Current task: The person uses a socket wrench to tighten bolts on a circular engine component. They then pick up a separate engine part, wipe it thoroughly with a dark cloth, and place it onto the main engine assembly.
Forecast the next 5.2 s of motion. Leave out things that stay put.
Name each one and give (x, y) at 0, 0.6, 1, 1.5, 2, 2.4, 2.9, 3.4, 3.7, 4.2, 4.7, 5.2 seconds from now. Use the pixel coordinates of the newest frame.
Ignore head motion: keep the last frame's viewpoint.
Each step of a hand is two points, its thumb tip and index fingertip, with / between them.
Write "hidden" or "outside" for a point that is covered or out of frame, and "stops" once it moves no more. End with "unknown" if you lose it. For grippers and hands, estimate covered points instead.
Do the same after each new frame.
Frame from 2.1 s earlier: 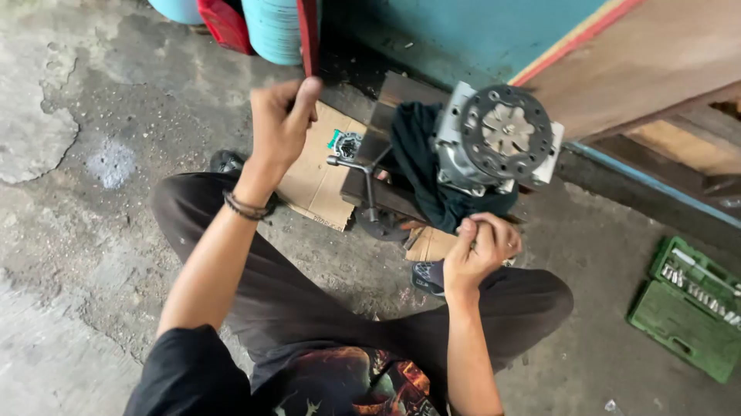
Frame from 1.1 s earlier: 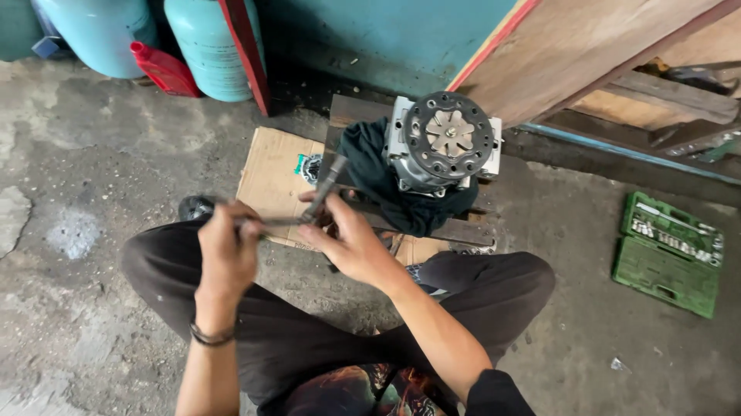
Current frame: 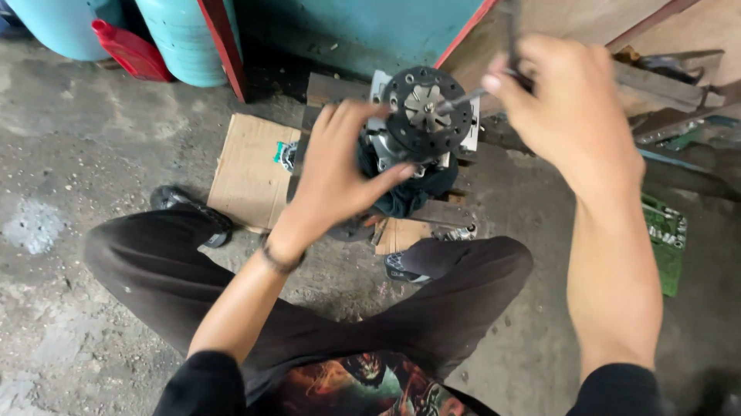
Y-shaped socket wrench: (513, 75) (475, 77) (522, 40) (473, 70) (471, 64) (469, 76) (476, 69) (478, 78) (497, 46) (497, 53) (464, 75) (482, 71)
left hand: (416, 170)/(388, 111) (434, 152)/(430, 94) (419, 112)/(433, 85) (404, 126)/(426, 84) (419, 126)/(424, 95) (436, 144)/(434, 106) (428, 133)/(435, 102) (428, 136)/(434, 105) (428, 138)/(428, 113) (422, 138)/(428, 107) (423, 140)/(424, 109) (423, 141)/(432, 110)
right hand: (497, 85)/(504, 71) (468, 89)/(461, 73) (519, 4)/(515, 46) (466, 33)/(476, 58) (444, 50)/(465, 73) (448, 81)/(452, 91) (455, 92)/(476, 100) (467, 97)/(470, 90) (478, 68)/(490, 68) (502, 28)/(473, 33) (454, 67)/(436, 73) (470, 62)/(446, 65)

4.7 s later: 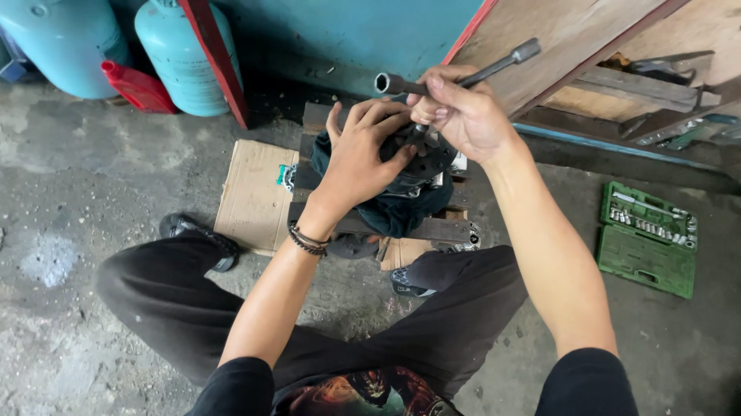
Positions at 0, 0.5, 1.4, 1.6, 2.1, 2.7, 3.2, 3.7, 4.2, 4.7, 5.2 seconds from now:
Y-shaped socket wrench: (446, 89) (461, 85) (471, 74) (454, 81) (454, 91) (445, 90) (444, 92) (438, 95) (443, 96) (446, 102) (445, 90)
left hand: (412, 152)/(411, 121) (412, 153)/(418, 122) (409, 152)/(414, 119) (409, 150)/(414, 118) (410, 152)/(414, 118) (405, 153)/(413, 121) (404, 158)/(413, 126) (457, 176)/(383, 103) (454, 174)/(389, 102) (455, 174)/(393, 107) (450, 168)/(390, 103)
right hand: (436, 81)/(419, 88) (451, 76)/(428, 80) (456, 105)/(447, 91) (442, 105)/(429, 93) (447, 99)/(442, 51) (428, 95)/(446, 96) (429, 91)/(439, 88) (417, 99)/(431, 85) (426, 93)/(439, 86) (431, 92)/(438, 87) (433, 84)/(441, 75)

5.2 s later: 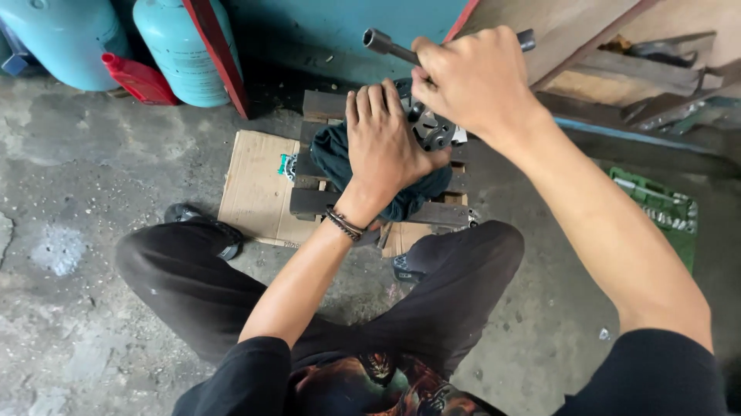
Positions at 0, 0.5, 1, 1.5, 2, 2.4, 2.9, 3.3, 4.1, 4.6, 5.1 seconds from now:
Y-shaped socket wrench: (440, 67) (473, 28) (461, 77) (444, 61) (453, 83) (453, 79) (463, 60) (560, 85) (466, 178) (454, 180) (456, 180)
left hand: (447, 148)/(386, 83) (446, 143)/(384, 77) (431, 159)/(390, 78) (430, 158)/(391, 76) (438, 156)/(390, 78) (441, 157)/(392, 74) (445, 148)/(395, 69) (425, 153)/(409, 84) (414, 168)/(416, 82) (415, 160)/(412, 76) (420, 157)/(410, 80)
right hand: (427, 61)/(435, 52) (444, 44)/(461, 27) (450, 103)/(437, 96) (447, 94)/(430, 95) (448, 100)/(448, 83) (445, 80)/(451, 75) (451, 76)/(439, 64) (521, 69)/(535, 92) (458, 186)/(467, 168) (449, 183)/(460, 159) (450, 183)/(459, 159)

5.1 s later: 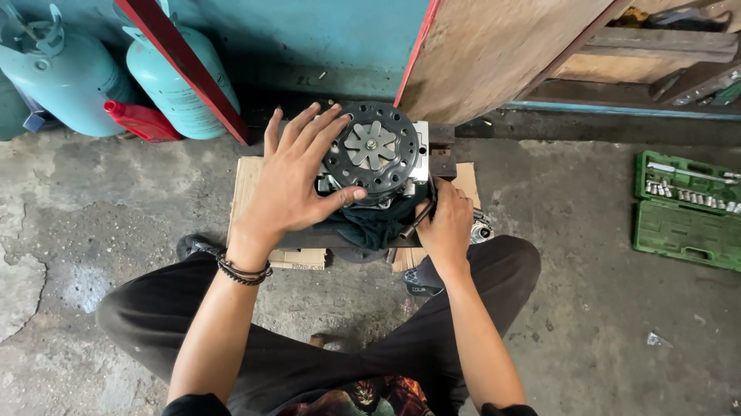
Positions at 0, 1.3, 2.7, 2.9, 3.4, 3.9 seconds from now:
left hand: (370, 195)/(347, 118) (374, 200)/(386, 106) (371, 168)/(362, 132) (371, 171)/(379, 134) (304, 174)/(301, 172) (206, 187)/(209, 207)
right hand: (427, 205)/(433, 179) (425, 205)/(430, 183) (426, 205)/(427, 188) (425, 205)/(431, 183) (420, 208)/(428, 180) (415, 219)/(427, 177)

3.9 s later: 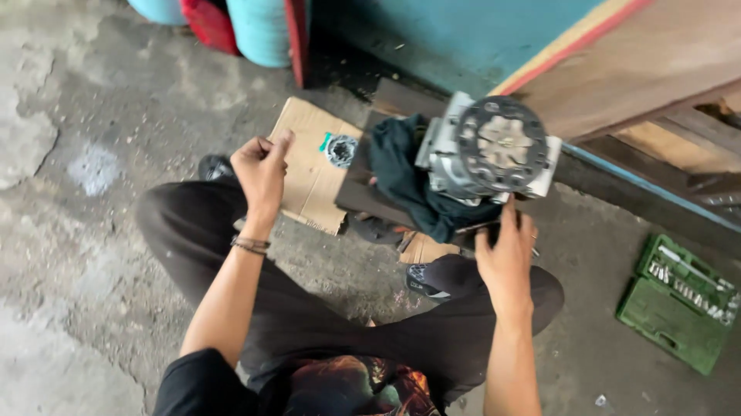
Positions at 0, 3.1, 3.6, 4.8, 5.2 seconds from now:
Y-shaped socket wrench: (505, 220) hidden (525, 245) stops
round metal cover with green cap: (340, 150) (337, 179) (318, 136) (409, 255) (432, 236)
bunch of dark bolts: (342, 150) (339, 180) (316, 137) hidden hidden
left hand: (286, 136)/(281, 157) (331, 179)/(327, 176) (285, 124)/(305, 120) (444, 267)/(403, 259) (485, 278)/(444, 211)
right hand: (479, 234)/(506, 198) (375, 353)/(375, 359) (462, 266)/(489, 246) (439, 261)/(431, 205) (433, 253)/(429, 211)

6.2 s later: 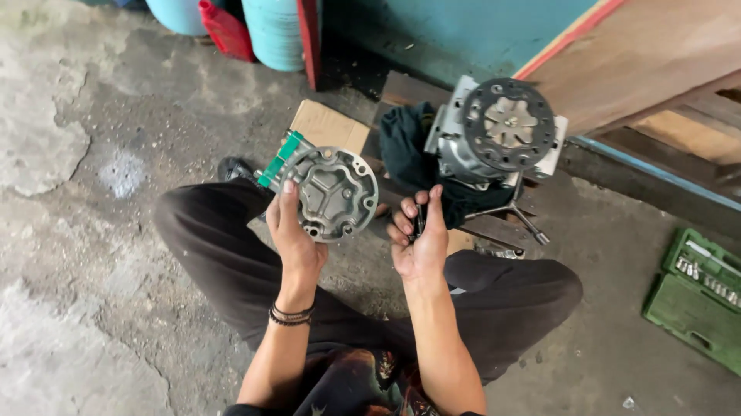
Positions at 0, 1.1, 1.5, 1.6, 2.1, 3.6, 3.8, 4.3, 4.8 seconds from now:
round metal cover with green cap: (329, 193) (230, 123) (254, 154) (254, 156) (267, 159) (252, 154) (242, 141) (229, 136) (272, 136)
bunch of dark bolts: (417, 222) (289, 170) (296, 165) (297, 163) (310, 169) (300, 152) (300, 152) (300, 152) hidden
left hand: (288, 181)/(302, 182) (207, 112)/(221, 122) (231, 141)/(241, 151) (230, 143)/(240, 152) (240, 150)/(247, 157) (229, 146)/(235, 150) (218, 130)/(222, 134) (193, 113)/(217, 117) (228, 126)/(253, 114)
right hand: (444, 185)/(423, 198) (317, 187)/(313, 187) (323, 185)/(323, 183) (324, 185)/(323, 183) (331, 195)/(336, 192) (335, 211)/(335, 212) (325, 211)/(323, 222) (318, 161)/(322, 158) (379, 139)/(383, 139)

